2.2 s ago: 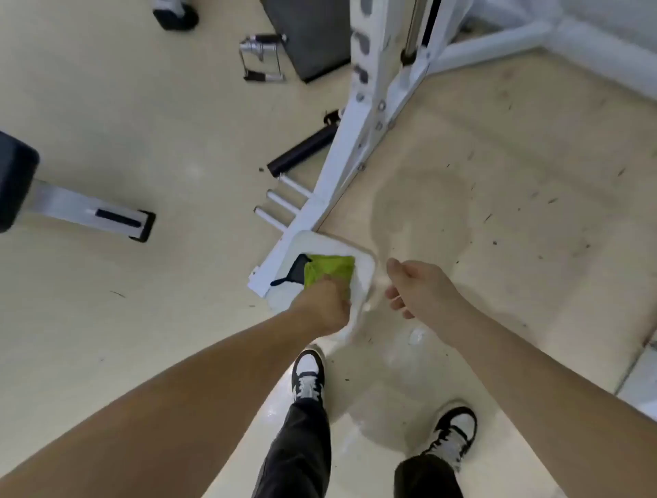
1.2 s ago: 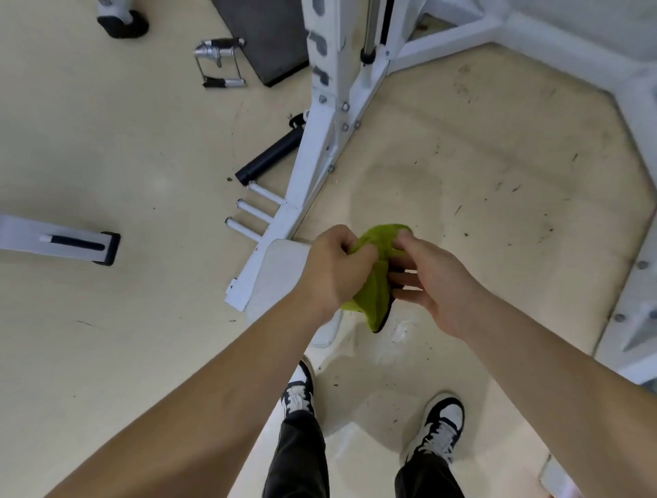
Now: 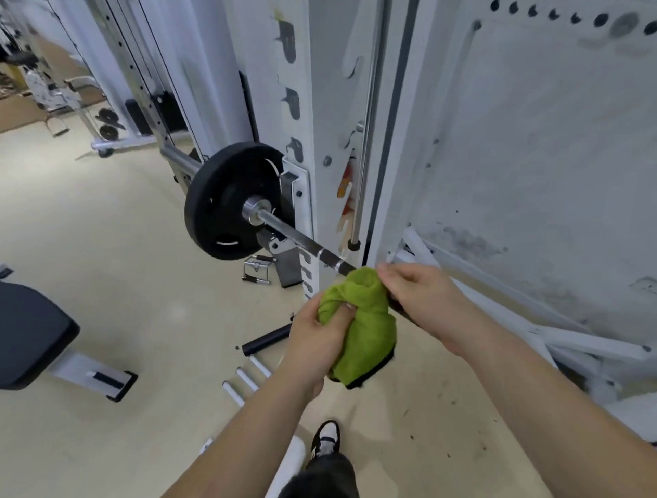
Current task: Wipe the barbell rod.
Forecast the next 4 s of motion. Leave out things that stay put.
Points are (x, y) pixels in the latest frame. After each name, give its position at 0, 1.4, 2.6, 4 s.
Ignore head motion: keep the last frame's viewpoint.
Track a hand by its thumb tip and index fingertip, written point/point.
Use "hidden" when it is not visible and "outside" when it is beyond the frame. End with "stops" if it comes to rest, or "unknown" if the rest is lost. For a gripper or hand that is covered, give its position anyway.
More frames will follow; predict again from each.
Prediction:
green towel with black trim: (361, 327) (269, 211) (295, 226) (335, 261)
left hand: (352, 300)/(352, 293) (262, 211)/(262, 202) (297, 245)/(300, 232) (319, 270)/(334, 246)
right hand: (377, 257)/(369, 282) (318, 249)/(327, 252) (320, 250)/(329, 255) (340, 270)/(348, 271)

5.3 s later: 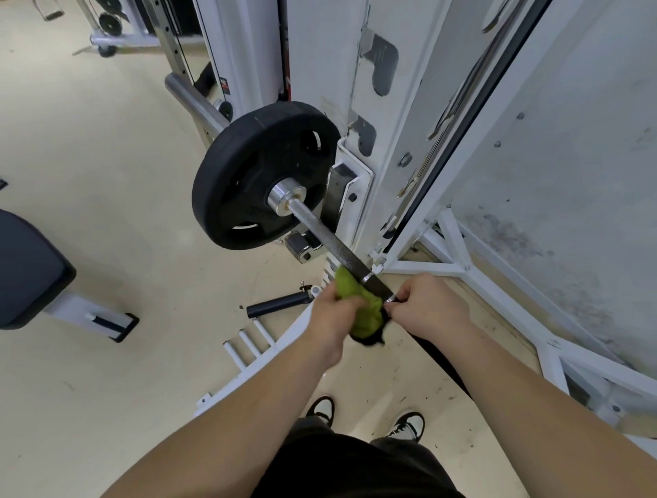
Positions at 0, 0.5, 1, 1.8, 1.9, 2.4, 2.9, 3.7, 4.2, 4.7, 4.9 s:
green towel with black trim: (362, 307) (364, 309) (339, 275) (386, 257) (407, 283) (405, 296) (377, 274) (401, 294) (426, 308) (476, 348) (478, 370)
left hand: (365, 311)/(366, 292) (356, 306)/(359, 288) (340, 267)/(344, 255) (366, 261)/(381, 249) (388, 280)/(404, 272) (384, 290)/(407, 277) (357, 283)/(387, 251) (373, 301)/(400, 284) (406, 314)/(418, 295) (462, 369)/(462, 340) (445, 373)/(471, 346)
right hand: (388, 305)/(400, 310) (389, 305)/(400, 308) (385, 305)/(398, 312) (400, 322)/(419, 329) (403, 321)/(423, 326) (413, 326)/(427, 330) (402, 323)/(420, 334) (404, 322)/(421, 334) (473, 392)/(483, 371) (496, 411)/(500, 412) (501, 414)/(502, 413)

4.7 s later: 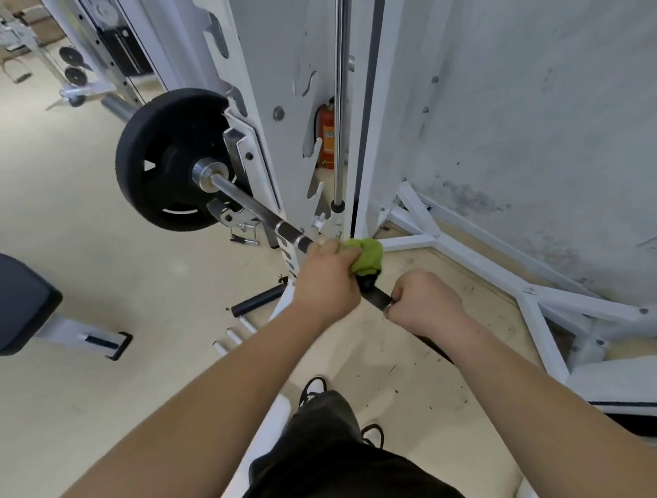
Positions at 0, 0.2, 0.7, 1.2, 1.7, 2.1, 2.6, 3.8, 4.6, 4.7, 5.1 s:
green towel with black trim: (365, 260) (369, 277) (307, 234) (263, 257) (324, 288) (316, 291) (313, 273) (349, 245) (427, 303) (440, 320) (506, 374)
left hand: (350, 275)/(359, 259) (339, 283)/(364, 260) (298, 267)/(303, 246) (270, 266)/(268, 260) (332, 288)/(335, 276) (326, 300)/(322, 281) (321, 292)/(323, 275) (332, 268)/(348, 255) (402, 333)/(422, 320) (397, 330)/(426, 315) (454, 380)/(487, 363)
right hand: (391, 309)/(396, 310) (395, 311)/(398, 311) (377, 299)/(382, 292) (365, 288)/(371, 294) (364, 288)/(369, 291) (367, 287)/(370, 294) (368, 289)/(370, 296) (367, 287)/(369, 287) (471, 328)/(467, 349) (510, 355)/(529, 383) (643, 447)/(625, 450)

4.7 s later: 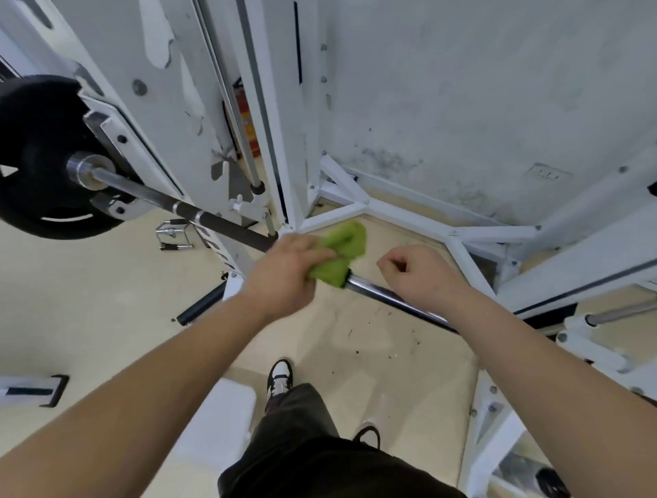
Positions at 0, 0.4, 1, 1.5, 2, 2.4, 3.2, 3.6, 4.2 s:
green towel with black trim: (339, 255) (398, 284) (523, 336) (540, 337) (410, 278) (419, 298) (416, 340) (398, 329) (458, 355)
left hand: (301, 273)/(327, 254) (357, 302)/(382, 280) (489, 378)/(523, 354) (515, 353)/(530, 329) (381, 294)/(391, 269) (408, 351)/(421, 325) (417, 343)/(422, 338) (412, 335)/(409, 322) (441, 341)/(444, 341)
right hand: (396, 267)/(409, 283) (503, 310)/(491, 317) (577, 385)/(578, 389) (570, 380)/(574, 375) (481, 348)/(489, 305) (458, 342)/(460, 313) (434, 322)/(427, 294) (505, 346)/(492, 315) (536, 332)/(520, 309)

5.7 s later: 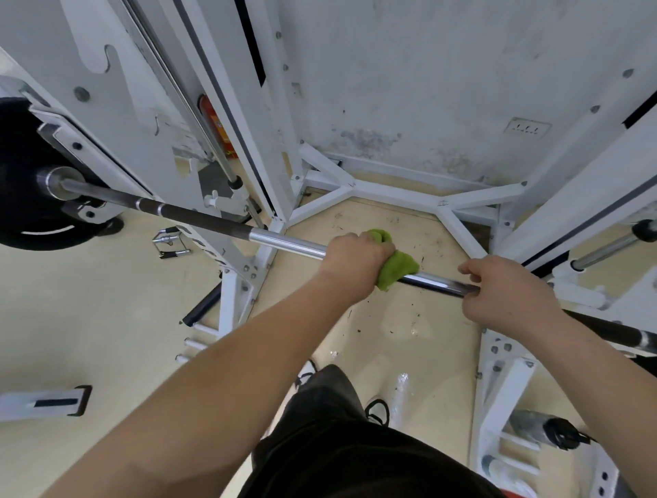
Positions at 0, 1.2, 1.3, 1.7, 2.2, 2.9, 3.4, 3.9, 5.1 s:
green towel with black trim: (392, 263) (569, 306) (553, 298) (608, 309) (599, 309) (530, 290) (642, 318) outside outside
left hand: (361, 276)/(379, 255) (550, 331)/(566, 295) (532, 319)/(541, 287) (583, 329)/(607, 298) (548, 342)/(590, 313) (518, 335)/(542, 300) (608, 364)/(641, 327) (618, 388)/outside outside
right hand: (472, 296)/(458, 265) (635, 347)/(621, 318) outside/(646, 331) outside outside outside outside outside outside

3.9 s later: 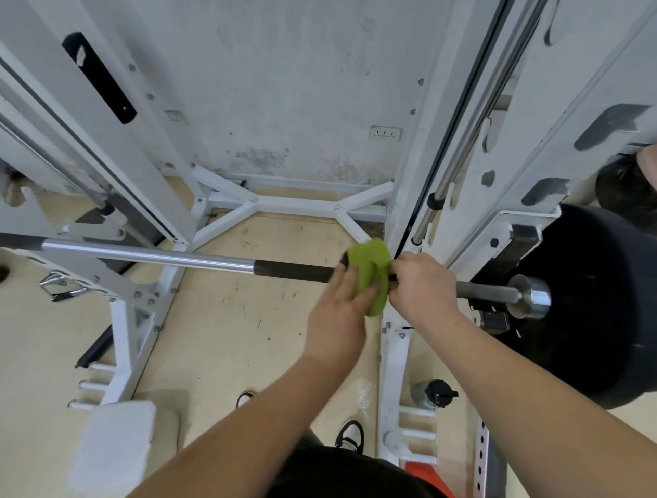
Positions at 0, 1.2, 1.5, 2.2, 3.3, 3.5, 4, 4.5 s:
green towel with black trim: (369, 274) (413, 328) (394, 229) (407, 270) (471, 288) (530, 293) (491, 304) (492, 311)
left hand: (348, 321)/(372, 285) (397, 310)/(407, 309) (379, 269)/(385, 260) (382, 280)/(403, 265) (459, 307)/(472, 290) (547, 321)/(551, 309) (457, 314)/(483, 307) (447, 313)/(494, 291)
right hand: (398, 279)/(394, 280) (473, 308)/(472, 308) (483, 311)/(491, 313) (485, 314)/(484, 324) (620, 273)/(648, 271) (615, 268)/(650, 259) (612, 276)/(652, 267) (614, 263)/(647, 260)

